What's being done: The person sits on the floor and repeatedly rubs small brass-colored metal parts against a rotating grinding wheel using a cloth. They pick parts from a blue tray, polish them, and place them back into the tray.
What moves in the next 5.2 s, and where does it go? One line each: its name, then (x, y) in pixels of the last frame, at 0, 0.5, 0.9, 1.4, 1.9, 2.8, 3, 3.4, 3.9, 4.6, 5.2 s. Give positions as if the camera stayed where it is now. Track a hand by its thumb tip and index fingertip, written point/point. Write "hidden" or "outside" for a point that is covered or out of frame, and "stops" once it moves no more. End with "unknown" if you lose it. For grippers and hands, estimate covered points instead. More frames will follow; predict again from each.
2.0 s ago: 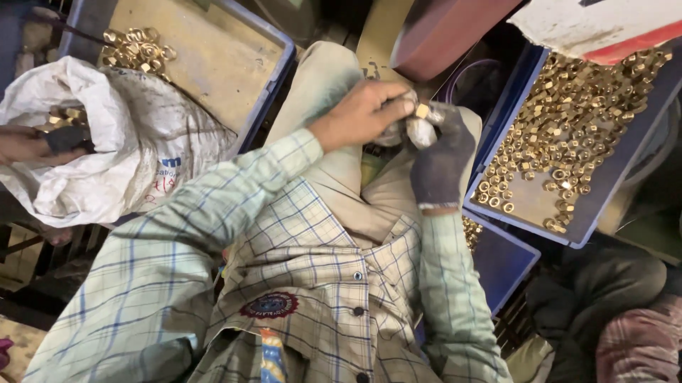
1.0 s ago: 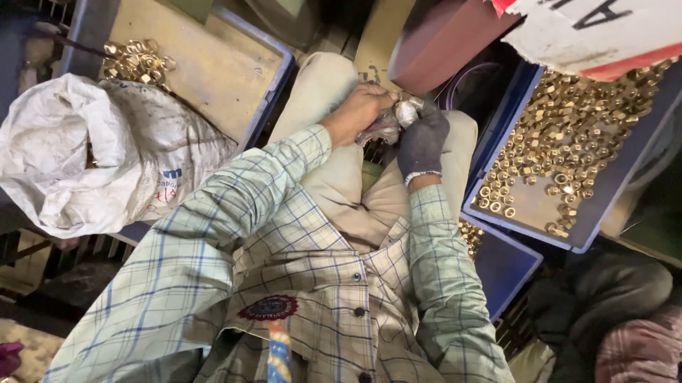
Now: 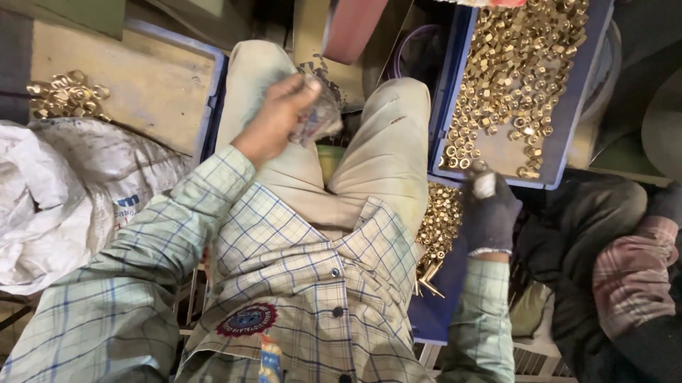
dirty grey cloth rag: (318, 112) (331, 123) (318, 156) (321, 150) (321, 126) (316, 110) (320, 107) (315, 118) (318, 113) stops
brass hex nut: hidden (354, 128) (342, 138) (350, 119) (343, 94) (331, 73) (339, 76) (337, 84) (332, 76) (336, 79) (332, 74)
left hand: (318, 85)/(324, 93) (353, 134)/(348, 116) (336, 139)/(338, 141) (326, 117)/(340, 125) (331, 94)/(339, 102) (324, 70)/(333, 82) (325, 75)/(330, 79) (324, 83)/(330, 99) (325, 76)/(334, 89) (327, 77)/(333, 93) (324, 69)/(333, 81)
right hand: (467, 180)/(475, 171) (415, 130)/(376, 98) (339, 149)/(338, 126) (343, 127)/(352, 105) (343, 106)/(337, 88) (344, 91)/(333, 75) (349, 79)/(339, 71) (343, 93)/(336, 81) (349, 88)/(335, 78) (337, 89)/(337, 77) (345, 83)/(336, 76)

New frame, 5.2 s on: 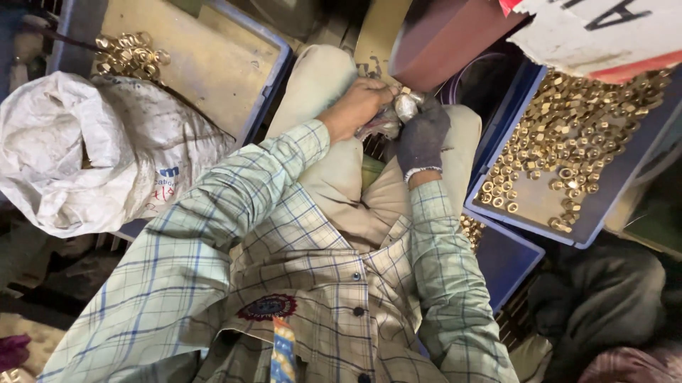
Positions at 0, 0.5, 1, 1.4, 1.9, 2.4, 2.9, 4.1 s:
dirty grey cloth rag: (380, 124) (383, 142) (379, 124) (387, 124) (385, 132) (381, 124) (388, 158) (404, 160)
brass hex nut: (405, 91) (419, 117) (408, 90) (419, 98) (417, 102) (405, 91) (427, 129) (436, 143)
left hand: (399, 85)/(404, 99) (404, 114)/(405, 126) (398, 87)/(403, 100) (404, 94)/(408, 96) (404, 98)/(403, 114) (397, 89)/(402, 103) (412, 125)/(410, 139) (418, 137)/(432, 123)
right hand: (415, 104)/(407, 94) (418, 124)/(416, 114) (417, 112)/(412, 94) (431, 103)/(418, 94) (421, 113)/(418, 102) (421, 106)/(414, 104) (422, 142)/(425, 131) (423, 150)/(444, 133)

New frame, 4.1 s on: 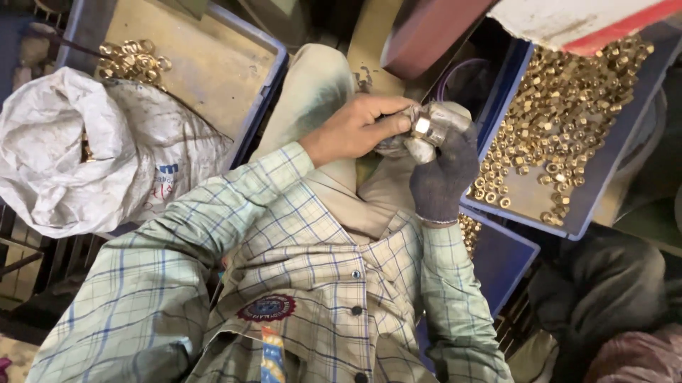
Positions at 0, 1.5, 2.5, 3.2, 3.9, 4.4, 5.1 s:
dirty grey cloth rag: (392, 145) (346, 72) (352, 74) (352, 71) (356, 77) (359, 83) (392, 131)
brass hex nut: hidden hidden hidden hidden (532, 186) (528, 179) (408, 145)
brass hex nut: hidden hidden hidden hidden (550, 196) (504, 185) (403, 161)
left hand: (405, 121)/(418, 108) (338, 40)/(347, 51) (343, 41)/(354, 47) (344, 41)/(355, 50) (348, 45)/(360, 53) (358, 48)/(366, 57) (406, 144)/(404, 130)
right hand: (409, 132)/(428, 114) (508, 112)/(528, 97) (498, 159)/(507, 148) (615, 203)/(616, 205) outside (608, 202)/(597, 187) (431, 132)/(417, 120)

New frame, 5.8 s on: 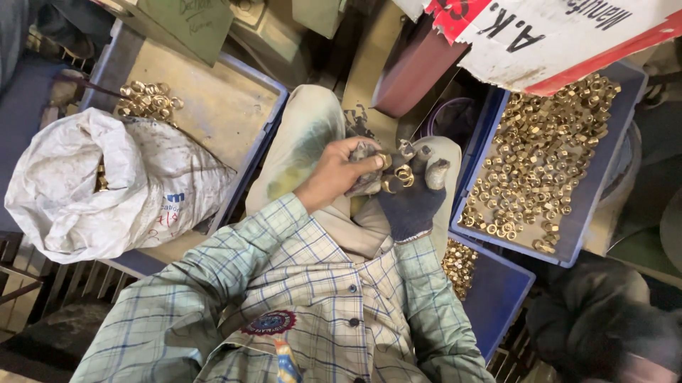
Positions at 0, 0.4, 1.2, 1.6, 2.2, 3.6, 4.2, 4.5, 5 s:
dirty grey cloth rag: (365, 170) (363, 161) (368, 174) (368, 171) (365, 144) (362, 145) (365, 144) (367, 160) (364, 143)
brass hex nut: (383, 161) (379, 154) (400, 157) (396, 150) (388, 119) (382, 118) (388, 119) (394, 136) (383, 115)
left hand: (380, 161)/(381, 153) (378, 155)/(379, 144) (375, 148)/(385, 155) (383, 147)/(387, 152) (380, 116)/(386, 127) (376, 112)/(381, 126) (378, 113)/(383, 116) (381, 133)/(386, 143) (375, 113)/(381, 123)
right hand: (440, 166)/(422, 156) (408, 167)/(396, 155) (402, 165)/(400, 153) (386, 160)/(390, 143) (392, 139)/(389, 121) (393, 130)/(388, 119) (394, 131)/(389, 119) (386, 148)/(394, 135) (392, 130)/(387, 122)

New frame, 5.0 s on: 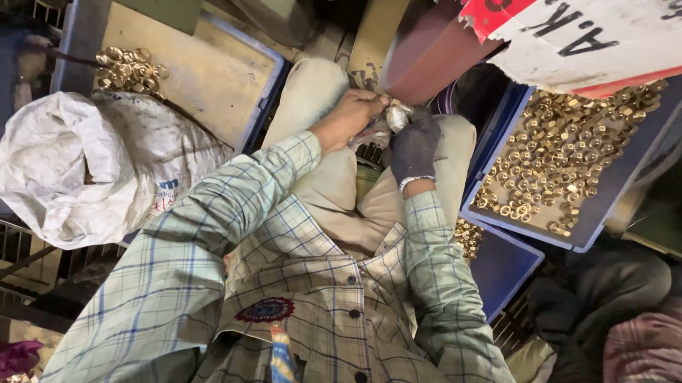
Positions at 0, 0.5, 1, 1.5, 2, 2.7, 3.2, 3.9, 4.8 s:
dirty grey cloth rag: (372, 133) (380, 144) (374, 138) (373, 134) (375, 156) (373, 134) (376, 153) (372, 131) (401, 160)
brass hex nut: (394, 103) (408, 123) (400, 110) (395, 106) (406, 130) (393, 105) (406, 127) (392, 104) hidden
left hand: (386, 100)/(392, 112) (395, 119)/(395, 119) (392, 104)/(394, 120) (388, 101)/(395, 112) (394, 125)/(395, 137) (387, 99)/(393, 111) (393, 124)/(395, 137) (387, 100)/(392, 110) (410, 142)/(407, 152)
right hand: (404, 120)/(398, 111) (403, 142)/(405, 126) (397, 120)/(400, 112) (397, 118)/(394, 107) (401, 145)/(406, 129) (400, 119)/(394, 106) (397, 142)/(406, 128) (396, 119)/(393, 105) (497, 285)/(498, 278)

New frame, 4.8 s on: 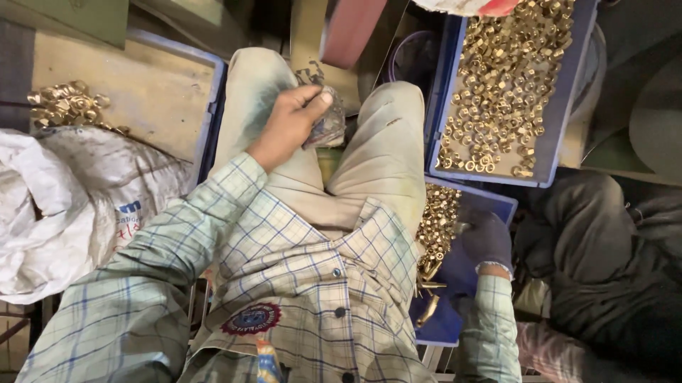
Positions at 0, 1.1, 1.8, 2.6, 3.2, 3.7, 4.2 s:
dirty grey cloth rag: (326, 120) (295, 124) (305, 132) (305, 116) (307, 111) (309, 126) (306, 111)
brass hex nut: hidden (314, 119) (337, 122) (323, 82) (317, 76) (328, 90) (317, 74)
left hand: (328, 100)/(330, 112) (327, 134)/(316, 115) (297, 100)/(319, 106) (313, 79)/(321, 93) (311, 75)/(321, 81) (317, 90)/(323, 104) (310, 73)/(321, 82)
right hand: (460, 223)/(459, 216) (325, 132)/(335, 104) (338, 142)/(340, 118) (324, 95)/(325, 85) (324, 90)/(315, 75) (322, 102)/(325, 88) (328, 96)/(326, 83)

